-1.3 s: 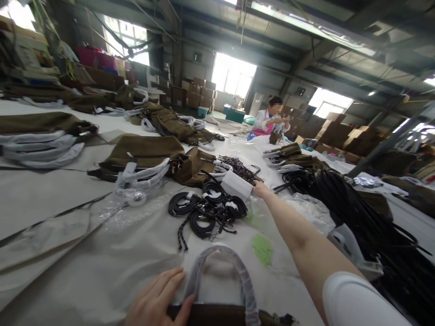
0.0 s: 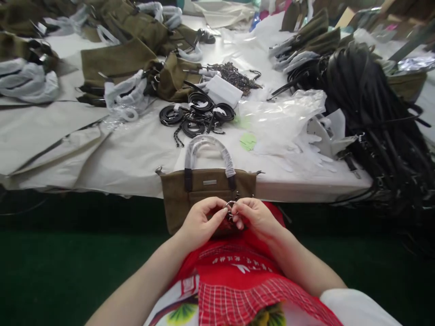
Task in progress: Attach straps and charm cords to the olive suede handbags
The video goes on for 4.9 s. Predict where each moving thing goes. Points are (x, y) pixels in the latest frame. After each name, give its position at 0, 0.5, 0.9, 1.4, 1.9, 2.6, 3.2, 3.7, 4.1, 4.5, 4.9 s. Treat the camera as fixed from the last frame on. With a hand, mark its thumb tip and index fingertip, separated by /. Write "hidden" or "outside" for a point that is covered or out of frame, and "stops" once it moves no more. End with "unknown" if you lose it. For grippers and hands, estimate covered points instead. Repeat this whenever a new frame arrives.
olive suede handbag: (207, 192) (207, 192) (207, 192) (207, 192) (207, 192) (209, 205) (204, 210) (203, 214) stops
braided charm cord with ring: (231, 214) (231, 217) (235, 212) (234, 217) (237, 239) (241, 195) (237, 186) (233, 179) (230, 183) (226, 186) (227, 188)
left hand: (227, 210)/(229, 214) (227, 212)/(226, 215) (229, 221)/(233, 219) (228, 209)/(232, 207) (234, 211)/(231, 219) (238, 167)/(228, 168) (237, 172)/(231, 179) (231, 170)/(228, 175) (232, 180)/(232, 185) (228, 172)/(225, 177) (228, 173)/(226, 175)
right hand: (236, 203)/(232, 214) (234, 211)/(231, 215) (237, 214)/(233, 207) (240, 214)/(233, 217) (240, 216)/(238, 226) (243, 182)/(241, 189) (236, 178)/(235, 184) (237, 181)/(236, 189) (234, 183)/(233, 191) (226, 190)/(226, 196) (226, 195)/(223, 190)

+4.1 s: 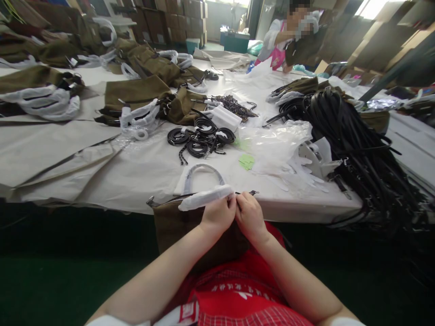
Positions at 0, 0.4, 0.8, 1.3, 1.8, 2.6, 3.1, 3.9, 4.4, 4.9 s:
olive suede handbag: (203, 231) (203, 232) (202, 232) (203, 233) (201, 234) (203, 226) (126, 170) (146, 178) (165, 178) (173, 185)
braided charm cord with ring: (231, 200) (228, 204) (229, 205) (229, 207) (231, 214) (229, 216) (179, 177) (197, 184) hidden hidden
left hand: (234, 197)/(233, 202) (230, 190)/(227, 195) (230, 191)/(228, 192) (227, 190)/(224, 192) (192, 194)/(189, 188) (168, 231)/(172, 222) (34, 163)/(47, 148) (100, 183)/(126, 158) (116, 186)/(136, 178) (121, 181)/(126, 187)
right hand: (235, 201)/(234, 209) (227, 207)/(228, 214) (227, 213)/(225, 208) (237, 221)/(232, 218) (234, 222)/(234, 211) (245, 207)/(250, 195) (197, 170)/(199, 158) (207, 169)/(212, 139) (185, 181)/(179, 171) (192, 189)/(183, 186)

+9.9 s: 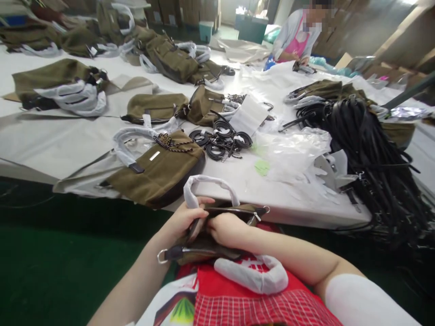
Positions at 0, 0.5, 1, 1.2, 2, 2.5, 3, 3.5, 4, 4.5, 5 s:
olive suede handbag: (211, 240) (211, 233) (213, 231) (213, 232) (209, 229) (216, 229) (217, 228) (215, 228) (205, 229) (212, 231) (211, 239)
small green tag: hidden hidden hidden hidden hidden (261, 166) (269, 162) (263, 154) hidden hidden hidden
left hand: (209, 215)/(212, 202) (202, 222)/(207, 210) (204, 211)/(206, 205) (205, 210)/(207, 205) (202, 207)/(201, 201) (204, 213)/(204, 208) (204, 212)/(204, 207) (202, 212)/(202, 206) (204, 210)/(205, 205) (206, 215)/(208, 210) (212, 220)/(212, 216)
right hand: (210, 229)/(208, 233) (222, 214)/(223, 218) (210, 228)/(207, 228) (208, 230)/(201, 227) (230, 211)/(226, 214) (265, 169)/(265, 167) (269, 161)/(267, 162) (269, 153)/(267, 156) (211, 216)/(209, 218) (221, 227)/(222, 229) (203, 240)/(211, 243)

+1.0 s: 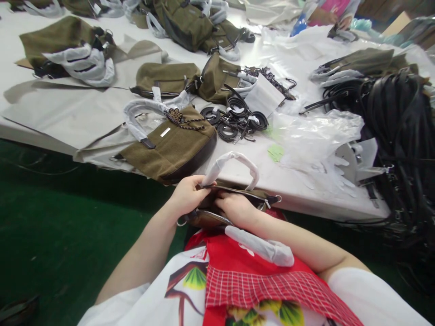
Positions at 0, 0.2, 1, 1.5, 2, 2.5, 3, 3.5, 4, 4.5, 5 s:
olive suede handbag: (221, 210) (222, 211) (219, 207) (225, 209) (226, 207) (224, 207) (215, 207) (220, 210) (219, 217) (231, 216) (239, 211)
small green tag: hidden hidden hidden (274, 151) (284, 147) (279, 138) hidden hidden hidden hidden hidden
left hand: (214, 190)/(216, 185) (215, 189)/(217, 185) (212, 186)/(210, 181) (214, 192)/(214, 187) (215, 191)/(214, 186) (212, 191)/(212, 186) (214, 189)/(215, 185) (216, 194)/(218, 190) (221, 199)/(221, 195) (215, 208)/(225, 198) (225, 199)/(228, 195)
right hand: (218, 207)/(215, 207) (216, 208)/(210, 205) (241, 193)/(236, 195) (279, 153)/(278, 152) (284, 145)/(282, 146) (286, 136)/(283, 139) (221, 196)/(219, 198) (229, 206)/(230, 209) (211, 217)/(219, 220) (206, 209)/(211, 212) (226, 194)/(229, 202)

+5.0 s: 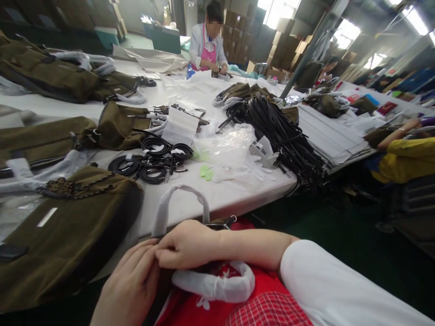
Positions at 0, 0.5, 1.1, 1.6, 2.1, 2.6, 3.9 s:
olive suede handbag: (184, 263) (187, 256) (201, 244) (195, 252) (201, 244) (207, 230) (174, 264)
left hand: (161, 261)/(166, 252) (187, 227)/(188, 236) (189, 228)/(189, 240) (185, 236)/(188, 245) (190, 214)/(194, 219) (202, 201)/(205, 207) (161, 240)/(174, 243)
right hand: (157, 256)/(167, 261) (183, 240)/(180, 243) (215, 174)/(212, 173) (196, 176)/(195, 178) (198, 194)/(197, 195) (204, 197)/(201, 198) (182, 242)/(186, 252)

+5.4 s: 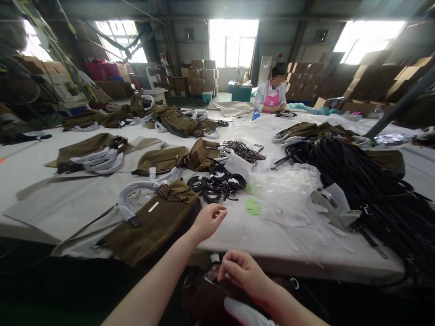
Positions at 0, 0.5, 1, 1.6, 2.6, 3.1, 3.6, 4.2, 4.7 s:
olive suede handbag: (217, 292) (230, 291) (220, 287) (224, 283) stops
coiled black leather strap: (236, 182) (235, 191) (232, 222) (231, 223) (240, 231) (235, 231) (234, 233) stops
left hand: (224, 214)/(224, 213) (227, 215)/(225, 220) (213, 251)/(219, 249) (214, 245)/(213, 252) (231, 233)/(237, 234) (227, 238)/(226, 223) (233, 257)/(231, 253) (228, 259)/(229, 265) (230, 260)/(230, 268)
right hand: (222, 261)/(226, 269) (237, 252)/(238, 260) (221, 255)/(225, 263) (225, 239)/(227, 240) (232, 231)/(235, 239) (237, 243)/(237, 245) (232, 251)/(234, 250) (235, 264)/(234, 266) (233, 265)/(231, 269)

